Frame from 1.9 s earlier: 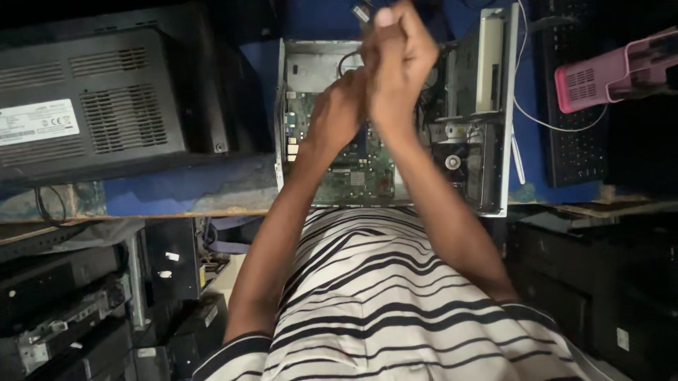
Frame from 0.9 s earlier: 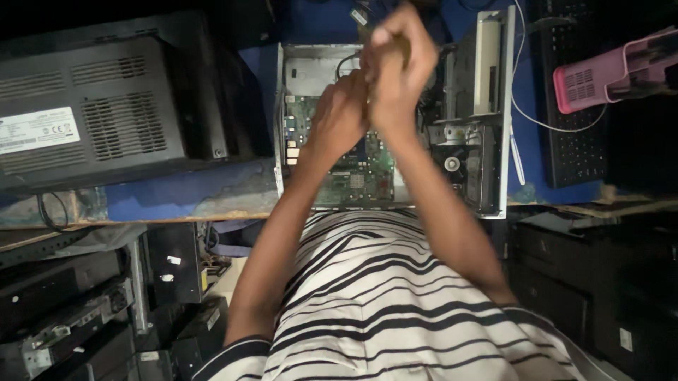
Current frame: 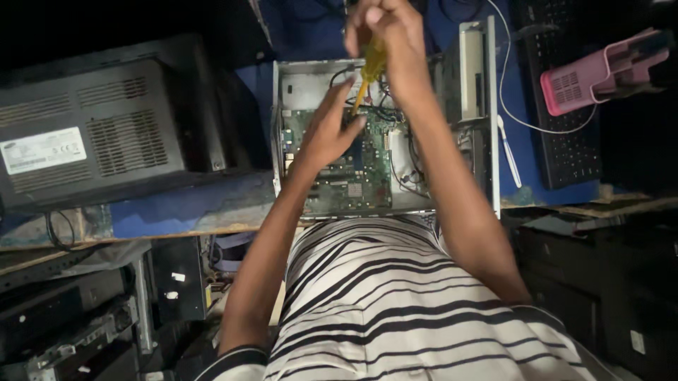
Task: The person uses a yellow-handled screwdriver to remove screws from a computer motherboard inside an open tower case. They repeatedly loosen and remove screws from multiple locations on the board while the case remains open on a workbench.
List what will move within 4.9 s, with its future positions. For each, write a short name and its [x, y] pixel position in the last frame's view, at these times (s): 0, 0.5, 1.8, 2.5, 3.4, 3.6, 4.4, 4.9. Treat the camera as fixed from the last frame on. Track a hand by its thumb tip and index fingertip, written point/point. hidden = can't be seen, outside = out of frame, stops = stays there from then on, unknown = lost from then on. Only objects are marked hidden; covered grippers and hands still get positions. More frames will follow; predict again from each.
yellow-handled screwdriver: [370, 72] [368, 71] [367, 65] [354, 52] [350, 50] [351, 52] [366, 64] [362, 73]
left hand: [364, 121]/[350, 83] [364, 100]/[365, 66] [358, 93]/[363, 77] [358, 85]/[350, 67] [358, 84]/[344, 69] [356, 84]/[344, 69] [350, 101]/[360, 78] [357, 101]/[359, 90]
right hand: [381, 13]/[365, 24] [372, 3]/[367, 32] outside/[368, 13] outside [504, 87]/[514, 75] [504, 86]/[514, 74] [345, 25]/[362, 56] [352, 37]/[361, 68]

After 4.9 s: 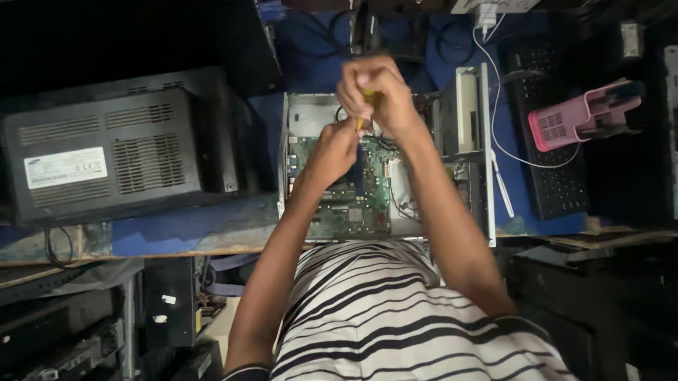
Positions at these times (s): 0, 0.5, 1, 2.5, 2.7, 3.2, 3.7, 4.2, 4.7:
yellow-handled screwdriver: [364, 110] [371, 104] [372, 98] [310, 98] [314, 103] [313, 102] [312, 119] [308, 111] [312, 109]
left hand: [358, 134]/[360, 124] [362, 131]/[363, 121] [366, 128]/[361, 112] [317, 127]/[318, 118] [317, 134]/[316, 122] [317, 134]/[317, 125] [318, 134]/[313, 124] [316, 134]/[312, 123] [316, 136]/[317, 127]
right hand: [359, 81]/[365, 106] [372, 55]/[365, 62] [391, 49]/[374, 59] [280, 86]/[305, 104] [281, 83]/[300, 104] [284, 82]/[301, 99] [290, 77]/[294, 95] stops

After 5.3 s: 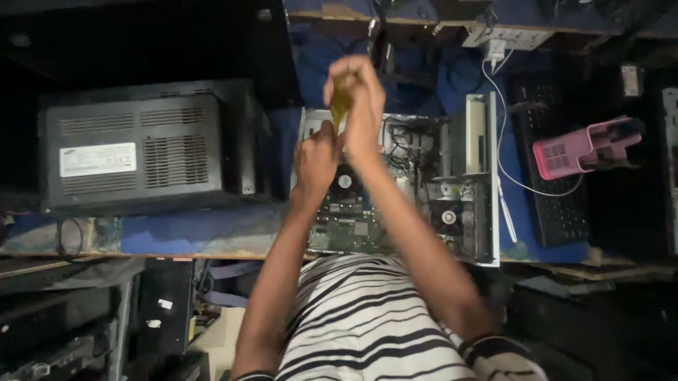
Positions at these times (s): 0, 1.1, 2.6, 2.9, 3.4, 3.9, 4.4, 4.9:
yellow-handled screwdriver: [338, 108] [337, 112] [330, 120] [340, 110] [342, 108] [351, 112] [348, 125] [559, 184]
left hand: [341, 134]/[330, 125] [341, 145]/[338, 129] [333, 142]/[333, 134] [340, 143]/[341, 128] [335, 143]/[336, 128] [339, 144]/[338, 125] [343, 143]/[332, 130] [349, 197]/[351, 150]
right hand: [355, 90]/[340, 87] [324, 63]/[330, 97] [319, 89]/[309, 88] [327, 64]/[329, 99] [337, 60]/[337, 89] [348, 67]/[347, 114] [341, 116]/[340, 113] [663, 199]/[651, 196]

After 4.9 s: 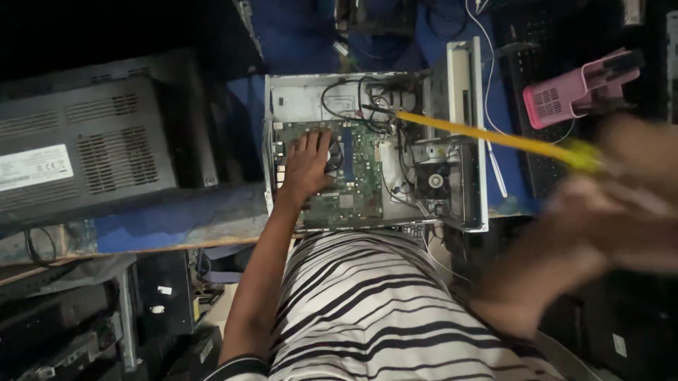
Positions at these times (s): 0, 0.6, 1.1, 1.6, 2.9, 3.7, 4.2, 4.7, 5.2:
yellow-handled screwdriver: [551, 151] [611, 185] [490, 215] hidden hidden hidden hidden hidden hidden
CPU cooler with black fan and heatsink: [325, 155] [298, 152] [299, 203] [323, 215] [349, 15] hidden hidden hidden hidden
left hand: [333, 179]/[326, 128] [295, 155]/[287, 133] [265, 205]/[288, 196] [298, 216]/[312, 210] [249, 270]/[251, 258] [270, 232]/[269, 231] [276, 232]/[273, 228] stops
right hand: [671, 160]/[656, 158] [672, 198]/[664, 189] [472, 214]/[489, 206] [476, 213]/[484, 208] [338, 9]/outside [385, 248]/[381, 244] [483, 194]/[485, 187] [470, 186]/[472, 182] [464, 187]/[468, 186]

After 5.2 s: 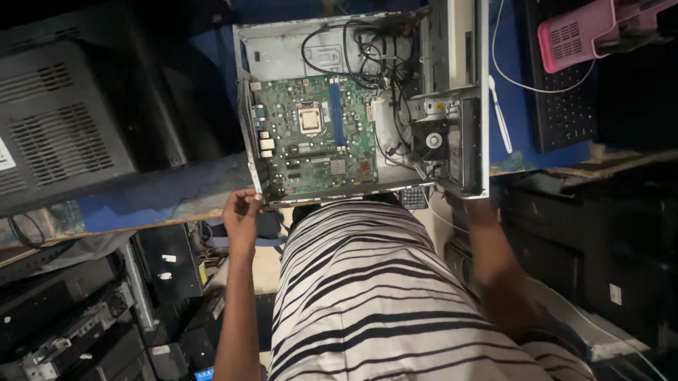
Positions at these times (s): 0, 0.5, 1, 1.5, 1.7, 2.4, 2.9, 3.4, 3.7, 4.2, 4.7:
yellow-handled screwdriver: hidden [604, 184] [466, 211] [449, 200] [446, 199] [446, 196] [411, 149] [405, 134] [389, 128] [379, 121] [402, 125]
left hand: [258, 195]/[256, 194] [253, 192]/[253, 194] [253, 193]/[253, 193] [254, 195]/[254, 195] [254, 197]/[254, 195] [255, 197]/[255, 196] [298, 179]/[299, 167] [379, 147]/[395, 133] [375, 145]/[388, 137] [377, 133]/[373, 112] [379, 141]/[384, 131]
right hand: [465, 142]/[469, 140] [572, 202]/[586, 194] [493, 232]/[502, 225] [474, 217]/[482, 211] [471, 215]/[478, 210] [469, 210]/[476, 205] [456, 117]/[453, 148] [418, 107]/[403, 127] [392, 102]/[388, 120] [380, 96]/[378, 105] [407, 112]/[395, 115]

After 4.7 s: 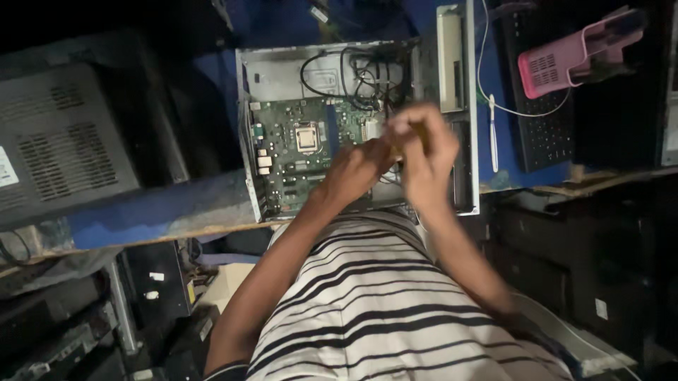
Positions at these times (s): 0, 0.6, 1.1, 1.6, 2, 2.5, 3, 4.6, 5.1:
yellow-handled screwdriver: [403, 142] [402, 172] [401, 176] [412, 182] [407, 159] [448, 174] [454, 186] [451, 206] [413, 197]
left hand: [380, 157]/[385, 148] [387, 170]/[395, 157] [390, 171]/[389, 161] [384, 174]/[392, 163] [380, 163]/[377, 151] [360, 166]/[365, 157] [367, 166]/[368, 163] unknown
right hand: [409, 130]/[398, 132] [419, 153]/[408, 164] [404, 159]/[398, 171] [387, 168]/[387, 166] [434, 137]/[432, 146] [515, 164]/[499, 178] [540, 181]/[526, 194] [506, 193]/[494, 204] [465, 199]/[456, 217]

